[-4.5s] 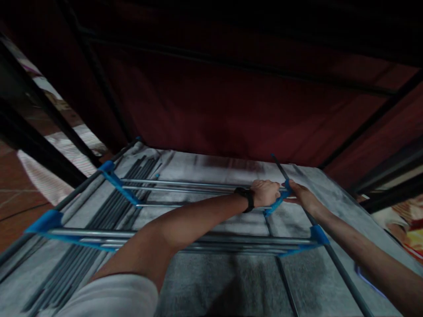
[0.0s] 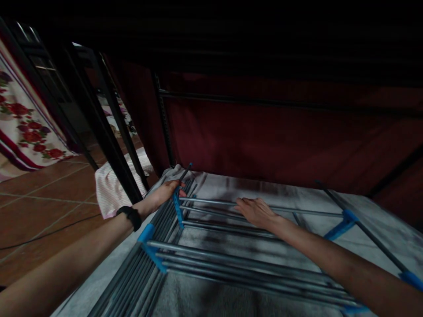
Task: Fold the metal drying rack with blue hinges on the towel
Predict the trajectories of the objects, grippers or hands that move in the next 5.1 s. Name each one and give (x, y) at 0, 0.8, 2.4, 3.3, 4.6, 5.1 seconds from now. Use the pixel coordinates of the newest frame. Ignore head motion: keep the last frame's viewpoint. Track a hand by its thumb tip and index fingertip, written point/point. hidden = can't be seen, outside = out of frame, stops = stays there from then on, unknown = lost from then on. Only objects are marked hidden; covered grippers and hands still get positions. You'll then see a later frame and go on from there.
metal rack with blue hinges: (254, 262) (253, 265) (249, 260) (255, 247) (256, 256) (262, 260)
right hand: (237, 208)/(240, 209) (234, 211)/(237, 212) (234, 206)/(235, 205) (348, 193)/(336, 188) (343, 199)/(326, 205) (344, 201)/(329, 208)

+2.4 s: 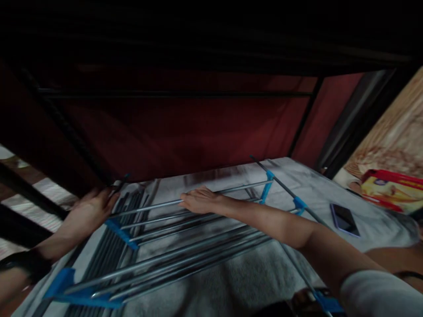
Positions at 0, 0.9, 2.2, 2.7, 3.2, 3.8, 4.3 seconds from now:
metal rack with blue hinges: (205, 247) (207, 233) (212, 240) (217, 240) stops
right hand: (181, 206)/(185, 204) (263, 162)/(258, 160) (263, 167)/(257, 175) stops

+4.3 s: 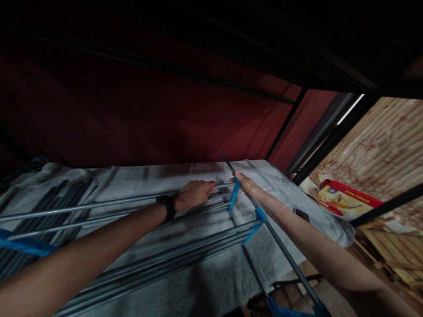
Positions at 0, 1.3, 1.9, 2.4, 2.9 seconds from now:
metal rack with blue hinges: (172, 252) (157, 261) stops
right hand: (235, 171)/(230, 177) (231, 180)/(231, 180) (226, 188)/(226, 174) (227, 189)/(225, 191) (227, 189)/(226, 192)

